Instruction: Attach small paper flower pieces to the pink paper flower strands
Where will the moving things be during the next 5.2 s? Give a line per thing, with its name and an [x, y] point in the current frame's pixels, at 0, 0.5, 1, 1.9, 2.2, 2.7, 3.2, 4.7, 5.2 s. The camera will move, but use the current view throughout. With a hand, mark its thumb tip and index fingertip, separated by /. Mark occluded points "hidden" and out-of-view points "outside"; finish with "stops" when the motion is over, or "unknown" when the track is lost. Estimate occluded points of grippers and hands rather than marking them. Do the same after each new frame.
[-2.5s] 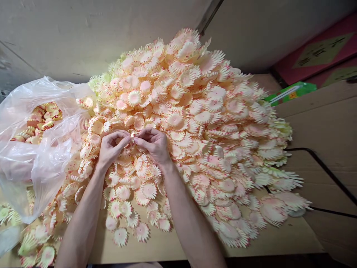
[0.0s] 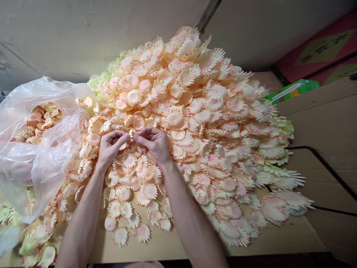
left hand: [130, 136]/[128, 139] [127, 133]/[126, 138] [128, 132]/[126, 138] [137, 143]/[131, 139] [135, 141]/[130, 139] [137, 144]/[131, 139] [136, 145]/[131, 139] [127, 133]/[126, 135] [128, 133]/[127, 136]

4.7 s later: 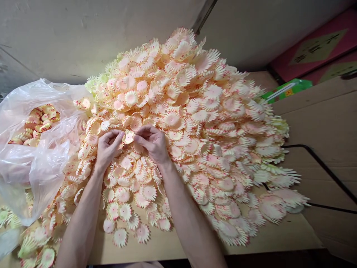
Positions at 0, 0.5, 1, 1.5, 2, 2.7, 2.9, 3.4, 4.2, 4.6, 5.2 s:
right hand: [134, 138]/[139, 134] [131, 141]/[136, 137] [128, 142]/[129, 143] stops

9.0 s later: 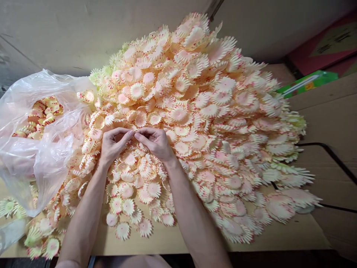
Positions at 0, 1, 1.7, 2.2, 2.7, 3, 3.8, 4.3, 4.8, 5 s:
left hand: [135, 134]/[134, 134] [135, 133]/[134, 134] [135, 136]/[132, 138] [134, 133]/[132, 136] [124, 125]/[123, 126] [129, 133]/[130, 125] [127, 131]/[128, 128] [133, 134]/[134, 124] [137, 137]/[140, 128] [137, 137]/[140, 128]
right hand: [135, 136]/[135, 137] [136, 136]/[135, 139] [135, 137]/[135, 139] [136, 137]/[136, 140] [169, 120]/[164, 134] [138, 136]/[145, 137] [142, 128]/[140, 133] [140, 131]/[139, 133] [140, 136]/[139, 137] [140, 138]/[139, 138]

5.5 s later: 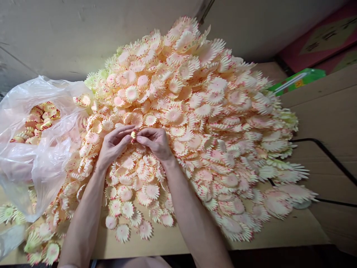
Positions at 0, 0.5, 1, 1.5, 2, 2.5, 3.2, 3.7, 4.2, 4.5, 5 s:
small stack of pink-tipped paper flower pieces: [133, 135] [132, 134] [124, 130] [132, 134] [133, 138] [132, 134] [131, 135] [132, 132] [132, 133] [133, 135] [134, 135]
left hand: [133, 138]/[136, 128] [134, 139]/[132, 130] [123, 130]/[125, 126] [134, 142]/[131, 129] [138, 147]/[136, 132] [133, 141]/[133, 129] [134, 143]/[133, 129] [132, 137]/[131, 124] [134, 139]/[134, 127] [134, 138]/[134, 129] [134, 138]/[136, 130]
right hand: [136, 138]/[136, 139] [138, 136]/[137, 138] [154, 132]/[156, 138] [138, 135]/[137, 136] [136, 138]/[135, 137] [137, 136]/[135, 138] [135, 140]/[133, 141] [138, 133]/[135, 136] [137, 135]/[133, 138] stops

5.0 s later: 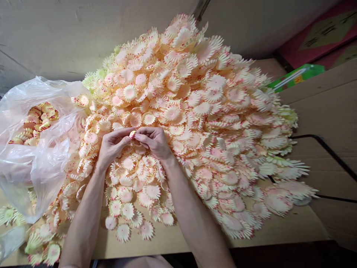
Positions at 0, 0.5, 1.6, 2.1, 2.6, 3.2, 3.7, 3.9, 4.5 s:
small stack of pink-tipped paper flower pieces: [133, 135] [132, 135] [131, 135] [131, 134] [128, 134] [135, 134] [131, 136] [130, 135] [118, 131]
left hand: [133, 138]/[135, 130] [130, 134]/[129, 131] [130, 137]/[130, 132] [129, 135]/[129, 132] [126, 132]/[129, 130] [134, 143]/[133, 129] [133, 140]/[132, 135] [128, 134]/[128, 132] [119, 127]/[122, 132]
right hand: [135, 136]/[133, 138] [135, 138]/[135, 140] [131, 140]/[131, 140] [133, 138]/[132, 139] [129, 143]/[129, 140] [137, 141]/[137, 139] [137, 139]/[136, 139] [136, 139]/[136, 140] [147, 138]/[145, 137]

